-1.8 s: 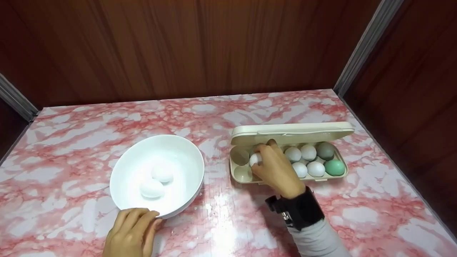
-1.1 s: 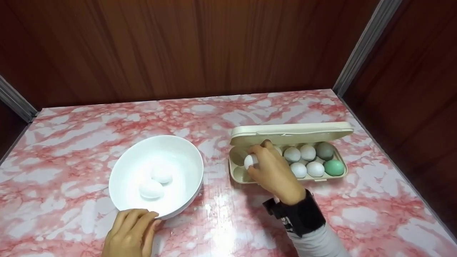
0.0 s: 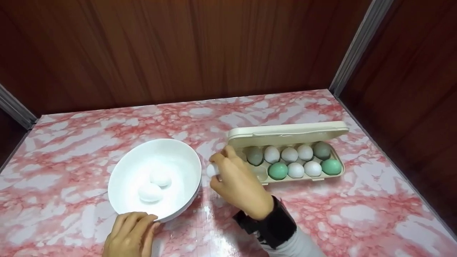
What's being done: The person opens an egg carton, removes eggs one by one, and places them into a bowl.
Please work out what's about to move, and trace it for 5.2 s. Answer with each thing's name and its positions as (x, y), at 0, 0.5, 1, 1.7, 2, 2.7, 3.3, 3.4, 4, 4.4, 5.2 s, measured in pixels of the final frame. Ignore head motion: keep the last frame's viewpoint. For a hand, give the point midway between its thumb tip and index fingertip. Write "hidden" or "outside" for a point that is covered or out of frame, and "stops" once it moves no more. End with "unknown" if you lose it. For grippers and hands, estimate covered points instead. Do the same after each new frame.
white egg: (213, 171) (196, 169) (180, 163) (159, 155) (157, 153) hidden hidden hidden hidden (174, 174) (174, 174)
right hand: (218, 168) (202, 167) (185, 160) (162, 154) (162, 152) (163, 157) (167, 160) (166, 160) (168, 162) (163, 151) (225, 136)

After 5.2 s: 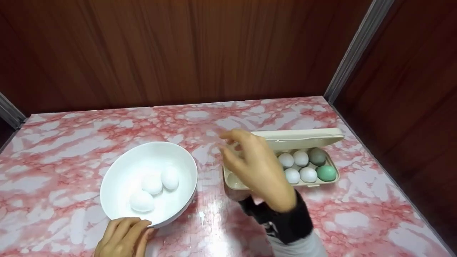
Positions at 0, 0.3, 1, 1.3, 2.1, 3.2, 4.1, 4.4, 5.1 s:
grey egg: (251, 160) (251, 160) (251, 160) (248, 160) (249, 159) (243, 156) (229, 163) (222, 167) (207, 167)
right hand: (223, 141) (241, 152) (248, 156) (251, 158) (253, 158) (246, 156) (231, 161) (224, 164) (208, 165)

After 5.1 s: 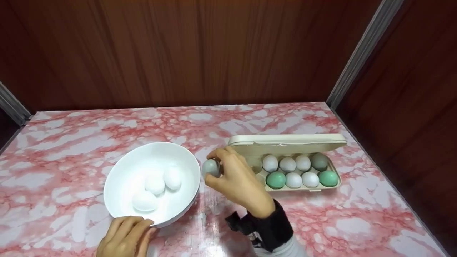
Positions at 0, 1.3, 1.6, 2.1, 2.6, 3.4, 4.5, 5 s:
grey egg: (211, 168) (149, 146) (149, 154) (154, 160) (157, 169) (163, 173) stops
right hand: (212, 166) (151, 147) (151, 153) (156, 161) (168, 169) (161, 161) (248, 157) (277, 158)

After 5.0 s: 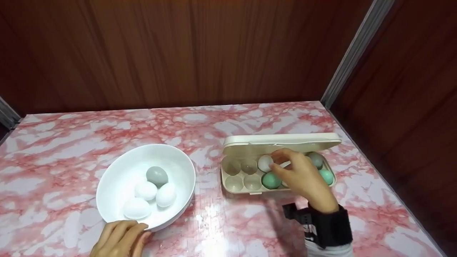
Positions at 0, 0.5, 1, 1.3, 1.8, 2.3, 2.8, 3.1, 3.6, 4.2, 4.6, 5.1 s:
green egg: (271, 181) (271, 181) (269, 179) (269, 179) (268, 179) (268, 179) (268, 174) (266, 173) (257, 169) (237, 171) (225, 175) (203, 182)
right hand: (273, 158) (276, 164) (275, 179) (274, 180) (275, 176) (274, 178) (274, 178) (270, 174) (259, 167) (237, 168) (225, 171) (203, 179)

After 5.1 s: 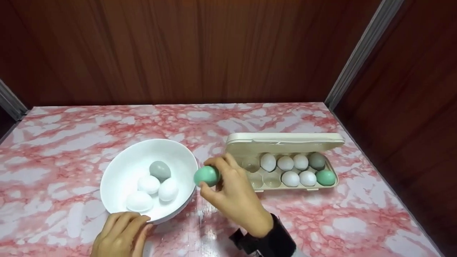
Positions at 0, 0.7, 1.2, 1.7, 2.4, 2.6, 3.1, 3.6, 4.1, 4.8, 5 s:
green egg: (206, 176) (175, 156) (152, 145) (140, 152) (147, 170) (148, 171) (152, 172) stops
right hand: (206, 174) (175, 153) (154, 142) (143, 150) (152, 166) (156, 168) (156, 163) (166, 153) (201, 153) (254, 154) (262, 152)

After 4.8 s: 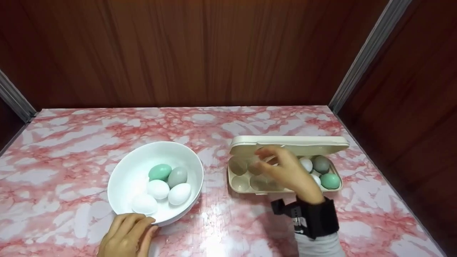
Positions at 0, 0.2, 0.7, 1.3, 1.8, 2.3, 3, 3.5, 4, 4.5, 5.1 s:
white egg: (271, 165) (271, 165) (271, 165) (270, 164) (270, 164) (270, 163) (265, 160) (255, 163) (246, 166) (233, 167) (215, 173)
right hand: (259, 157) (267, 155) (269, 155) (273, 160) (273, 161) (273, 160) (268, 158) (258, 161) (248, 162) (236, 165) (217, 173)

